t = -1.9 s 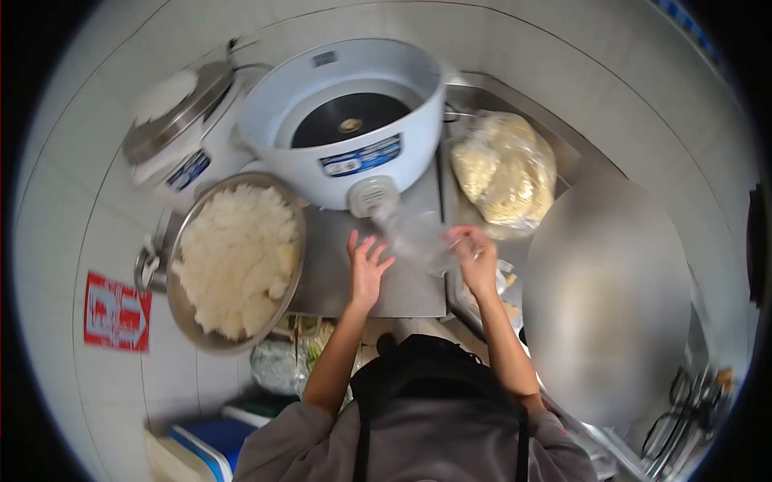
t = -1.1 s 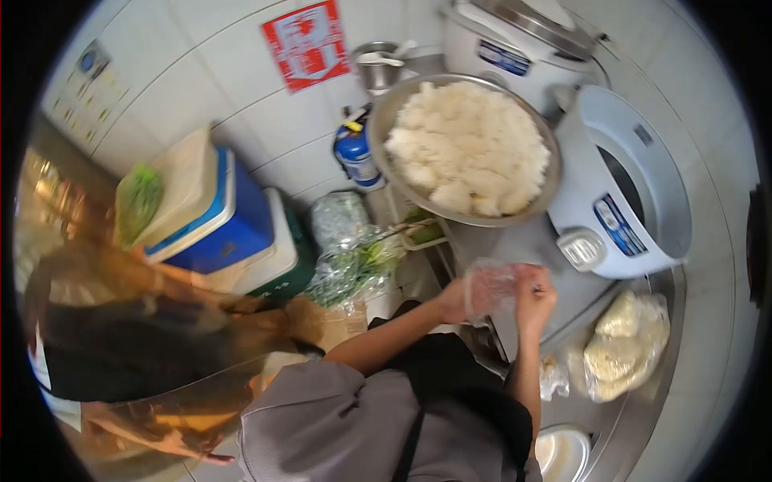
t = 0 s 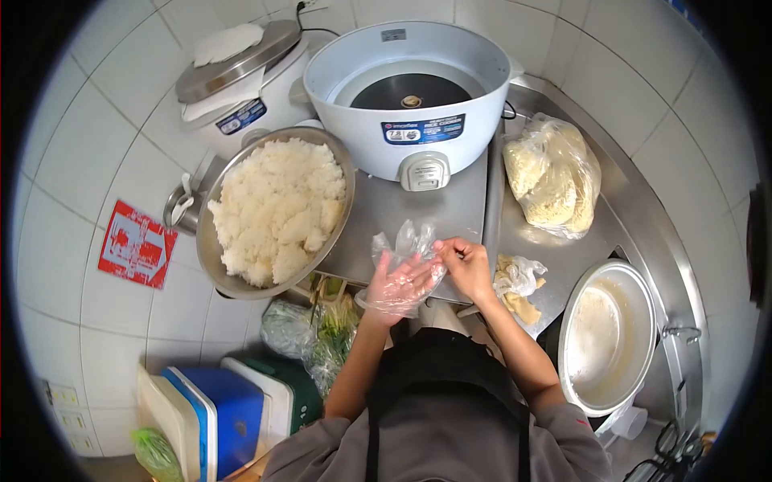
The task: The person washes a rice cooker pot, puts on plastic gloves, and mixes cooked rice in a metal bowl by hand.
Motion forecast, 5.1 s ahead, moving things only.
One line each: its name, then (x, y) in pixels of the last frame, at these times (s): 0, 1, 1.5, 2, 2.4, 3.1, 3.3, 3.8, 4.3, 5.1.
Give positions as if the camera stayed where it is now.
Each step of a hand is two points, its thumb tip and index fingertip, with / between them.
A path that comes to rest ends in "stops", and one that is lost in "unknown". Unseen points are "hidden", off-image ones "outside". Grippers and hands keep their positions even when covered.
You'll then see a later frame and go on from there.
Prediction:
clear plastic glove: (402, 272) (392, 249) (439, 304) (444, 286) (444, 253) (480, 263) (496, 266) (489, 251) (495, 265) (520, 247)
left hand: (380, 252)/(419, 256) (366, 224)/(405, 205) (447, 292)/(469, 286) (430, 268)/(435, 264) (425, 257)/(421, 244) (477, 296)/(476, 287) (488, 298)/(487, 280) (457, 224)/(454, 207) (485, 251)/(487, 247) (518, 293)/(519, 285)
right hand: (440, 242)/(437, 251) (388, 319)/(394, 313) (452, 292)/(438, 282) (465, 292)/(457, 288) (458, 287)/(460, 278) (513, 261)/(479, 260) (534, 262)/(480, 254) (517, 275)/(489, 265) (493, 266)/(490, 260) (502, 264)/(504, 248)

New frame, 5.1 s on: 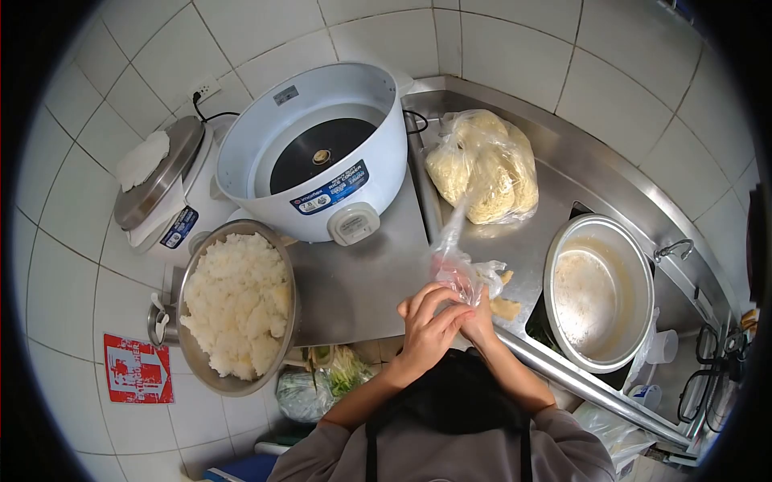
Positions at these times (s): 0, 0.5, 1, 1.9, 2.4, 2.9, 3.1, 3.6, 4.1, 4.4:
clear plastic glove: (457, 268) (465, 262) (460, 251) (478, 290) (504, 278) (501, 295) (488, 300) (490, 282) (518, 279) (524, 273)
left hand: (468, 314)/(465, 307) (460, 301)/(449, 297) (488, 320)/(478, 317) (402, 235)/(405, 234) (496, 321)/(488, 311) (454, 284)/(442, 280) (448, 251)/(443, 264) (497, 333)/(489, 324) (537, 347)/(522, 344) (531, 317)/(525, 290)
right hand: (447, 289)/(445, 273) (494, 252)/(458, 228) (477, 236)/(458, 207) (516, 254)/(448, 258) (542, 245)/(494, 234) (540, 256)/(485, 268) (510, 265)/(472, 273) (537, 267)/(493, 239) (530, 260)/(519, 228) (507, 262)/(515, 237)

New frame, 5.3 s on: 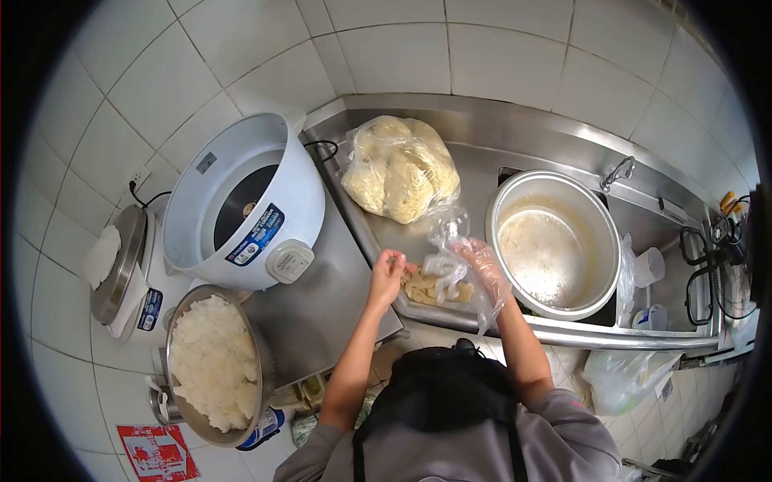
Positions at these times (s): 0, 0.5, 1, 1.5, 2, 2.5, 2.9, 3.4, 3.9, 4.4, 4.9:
clear plastic glove: (481, 268) (488, 270) (481, 257) (488, 290) (523, 335) (556, 346) (569, 309) (566, 301) (535, 282) (515, 283) (503, 210)
clear plastic glove: (445, 263) (425, 252) (405, 253) (451, 265) (522, 266) (584, 266) (602, 255) (576, 226) (553, 213) (534, 193) (411, 223)
left hand: (408, 257)/(408, 256) (388, 239)/(390, 243) (392, 245)/(397, 241) (404, 245)/(424, 240) (504, 255)/(518, 253) (552, 239)/(570, 248) (561, 262)/(580, 258) (558, 225)/(568, 214) (530, 193)/(545, 184) (493, 156)/(526, 146) (369, 197)/(413, 172)
right hand: (452, 251)/(450, 250) (461, 246)/(457, 248) (453, 224)/(446, 229) (459, 249)/(456, 261) (525, 296)/(514, 294) (563, 312)/(559, 318) (569, 286)/(575, 282) (562, 266)/(566, 264) (512, 253)/(515, 252) (491, 263)/(498, 252) (483, 179)/(486, 181)

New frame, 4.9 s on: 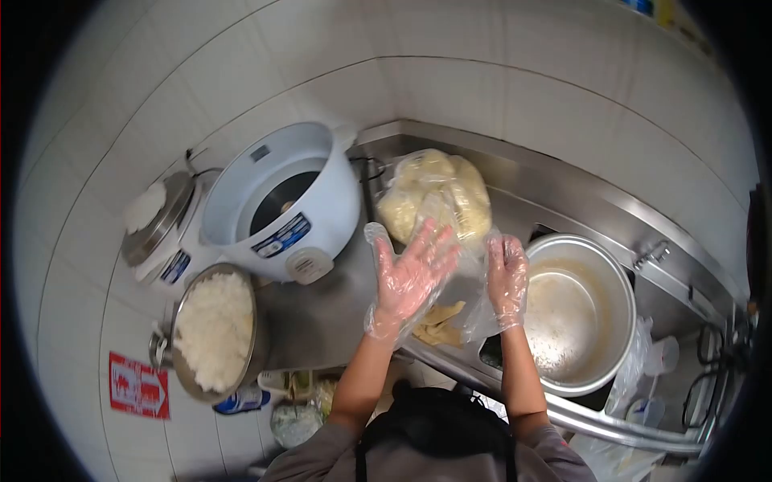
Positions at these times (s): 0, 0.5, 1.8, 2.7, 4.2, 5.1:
clear plastic glove: (504, 280) (387, 344) (185, 391) (197, 284) (211, 307) (229, 305)
clear plastic glove: (410, 271) (347, 269) (143, 351) (171, 347) (205, 384) (203, 381)
left hand: (378, 237)/(427, 221) (300, 257)/(326, 221) (130, 341)/(126, 312) (179, 327)/(171, 315) (220, 379)/(207, 349) (217, 374)/(216, 352)
right hand: (491, 244)/(496, 246) (358, 341)/(361, 332) (176, 404)/(167, 397) (191, 303)/(180, 293) (204, 327)/(193, 313) (236, 321)/(216, 327)

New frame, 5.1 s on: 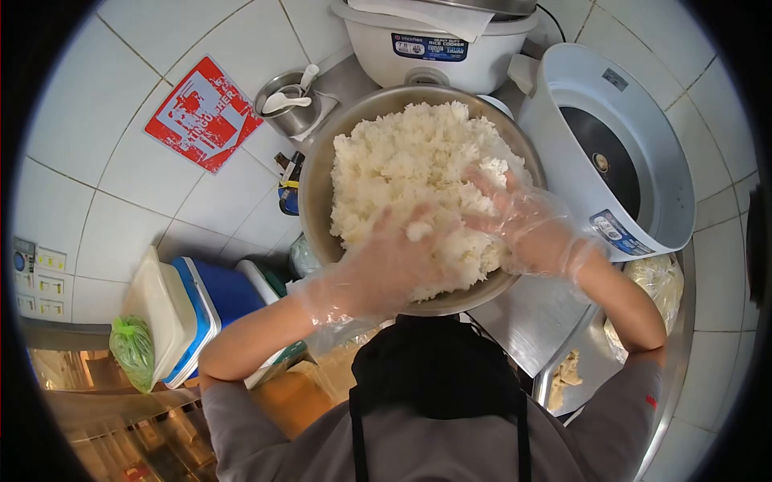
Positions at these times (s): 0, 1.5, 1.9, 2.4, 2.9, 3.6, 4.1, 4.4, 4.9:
clear plastic glove: (528, 229) (475, 188) (496, 144) (474, 109) (469, 123) (480, 166) (522, 183) (507, 180) (510, 119)
clear plastic glove: (376, 271) (347, 217) (310, 192) (329, 167) (318, 157) (326, 209) (339, 225) (375, 211) (324, 135)
left hand: (414, 286)/(453, 265) (388, 229)/(396, 161) (367, 178)/(360, 126) (375, 149)/(352, 120) (360, 144)/(355, 116) (358, 220)/(362, 163) (397, 232)/(412, 172) (417, 225)/(437, 170) (380, 124)/(379, 86)
right hand: (510, 250)/(472, 219) (452, 213)/(426, 173) (441, 159)/(438, 110) (427, 99)/(439, 102) (424, 147)/(413, 124) (434, 186)/(426, 143) (480, 204)/(453, 153) (484, 193)/(452, 162) (464, 141)/(452, 106)

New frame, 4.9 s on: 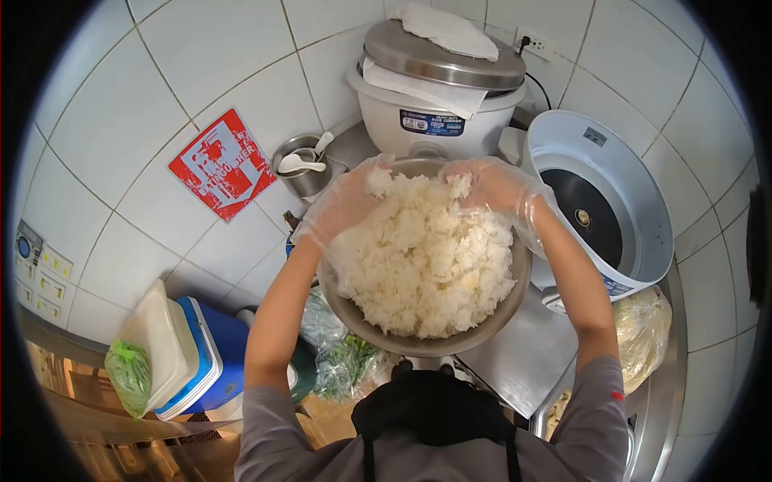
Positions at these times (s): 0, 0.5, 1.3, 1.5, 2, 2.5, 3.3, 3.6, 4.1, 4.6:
clear plastic glove: (497, 190) (426, 233) (471, 201) (482, 200) (486, 201) (500, 195) (458, 190) (472, 172) (426, 175) (472, 194)
clear plastic glove: (345, 202) (359, 313) (348, 264) (349, 267) (368, 262) (357, 279) (360, 241) (327, 226) (336, 231) (357, 226)
left hand: (392, 196)/(391, 162) (412, 328)/(415, 271) (400, 249)/(373, 191) (407, 263)/(385, 202) (399, 266)/(410, 225) (412, 276)/(404, 238) (401, 248)/(390, 191) (373, 217)/(366, 180) (354, 198)/(349, 185) (412, 221)/(397, 184)
right hand: (460, 211)/(450, 180) (414, 243)/(394, 227) (423, 210)/(430, 188) (435, 221)/(433, 188) (455, 217)/(440, 186) (450, 193)/(445, 177) (440, 211)/(417, 184) (436, 188)/(423, 180) (390, 181)/(391, 187) (424, 199)/(422, 189)

